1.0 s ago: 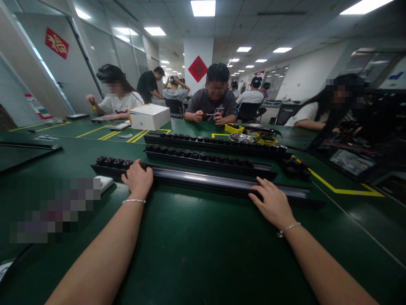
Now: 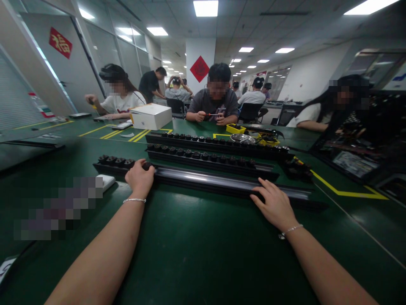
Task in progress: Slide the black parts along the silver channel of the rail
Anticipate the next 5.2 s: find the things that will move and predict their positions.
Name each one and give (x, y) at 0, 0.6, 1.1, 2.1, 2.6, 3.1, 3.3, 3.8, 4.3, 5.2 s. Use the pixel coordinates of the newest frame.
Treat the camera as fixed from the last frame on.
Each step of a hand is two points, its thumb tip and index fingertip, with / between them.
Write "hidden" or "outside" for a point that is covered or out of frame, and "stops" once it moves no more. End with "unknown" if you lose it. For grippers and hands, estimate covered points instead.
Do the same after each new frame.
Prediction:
small black plastic part: (147, 165) (148, 167) (152, 167) (154, 168) (156, 168) (156, 168) (157, 168) (158, 168) (160, 168) (163, 169)
left hand: (151, 166)/(145, 161) (154, 167)/(147, 166) (157, 167)/(150, 167) (159, 168)/(153, 168) (161, 168)/(155, 168) (161, 168)/(155, 168) (161, 168)/(156, 168) (163, 168)/(157, 168) (165, 168)/(159, 168) (168, 168)/(162, 169)

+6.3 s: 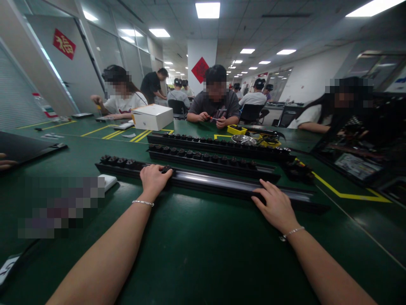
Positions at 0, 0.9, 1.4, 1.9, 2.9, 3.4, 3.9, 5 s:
small black plastic part: (166, 169) (168, 169) (169, 170) (170, 170) (173, 171) (174, 172) (175, 173) (181, 173)
left hand: (170, 170)/(164, 170) (172, 169)/(167, 171) (173, 170)/(167, 171) (173, 170)/(168, 171) (175, 170)/(169, 172) (167, 167)/(171, 172) (165, 168)/(170, 173) (170, 170)/(174, 176)

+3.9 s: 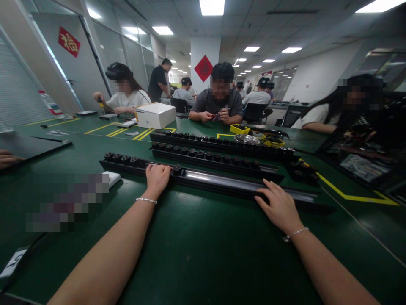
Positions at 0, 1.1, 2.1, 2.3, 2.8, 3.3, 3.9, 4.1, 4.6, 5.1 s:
small black plastic part: (178, 171) (183, 171) (187, 172) (188, 172) (190, 173) (193, 173) (196, 174) (197, 174) (199, 174) (201, 175)
left hand: (168, 167)/(173, 171) (173, 168)/(177, 174) (176, 169)/(180, 175) (177, 169)/(181, 175) (180, 170)/(182, 177) (182, 171)/(186, 176) (186, 174)/(189, 176) (187, 175)/(190, 176) (189, 177)/(192, 176) (190, 178)/(194, 176)

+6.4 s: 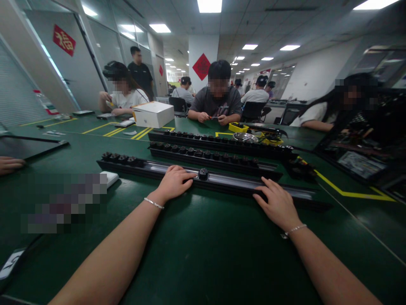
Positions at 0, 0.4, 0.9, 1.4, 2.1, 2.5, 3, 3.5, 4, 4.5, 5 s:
small black plastic part: (203, 175) (204, 174) (206, 175) (207, 175) (208, 174) (208, 175) (210, 175) (213, 176) (213, 176) (214, 176) (217, 177)
right hand: (255, 194)/(255, 191) (255, 194)/(255, 191) (255, 194)/(255, 191) (254, 195)/(254, 188) (220, 191)/(212, 179) (221, 192)/(213, 179) (221, 192)/(215, 180) (223, 192)/(217, 180) (224, 192)/(217, 180) (223, 192)/(218, 181) (226, 192)/(221, 181)

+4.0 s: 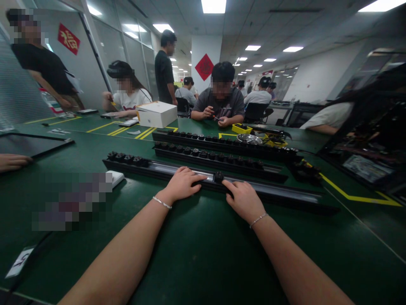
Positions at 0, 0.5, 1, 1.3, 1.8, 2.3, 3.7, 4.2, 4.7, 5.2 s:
small black plastic part: (218, 177) (220, 178) (222, 178) (223, 178) (225, 178) (226, 179) (234, 180) (236, 180) (238, 180) (240, 180)
right hand: (229, 194)/(223, 182) (229, 194)/(223, 182) (232, 194)/(227, 183) (232, 194)/(227, 183) (233, 193)/(228, 183) (233, 193)/(229, 183) (238, 191)/(237, 187) (241, 189)/(240, 188) (243, 188)/(242, 188) (244, 186)/(244, 187)

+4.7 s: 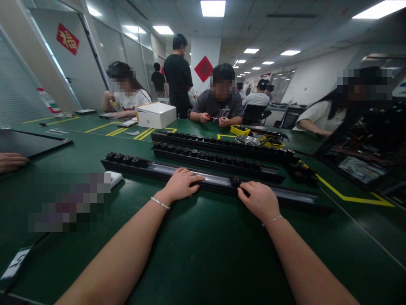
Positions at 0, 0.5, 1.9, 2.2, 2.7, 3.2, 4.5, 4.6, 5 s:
small black plastic part: (236, 181) (238, 181) (245, 183) (246, 184) (247, 184) (250, 184) (252, 184) stops
right hand: (240, 189)/(239, 189) (241, 187)/(242, 188) (240, 183)/(243, 181) (241, 183)/(244, 181) (242, 183)/(246, 179) (245, 184)/(249, 181) (247, 184)/(252, 181) stops

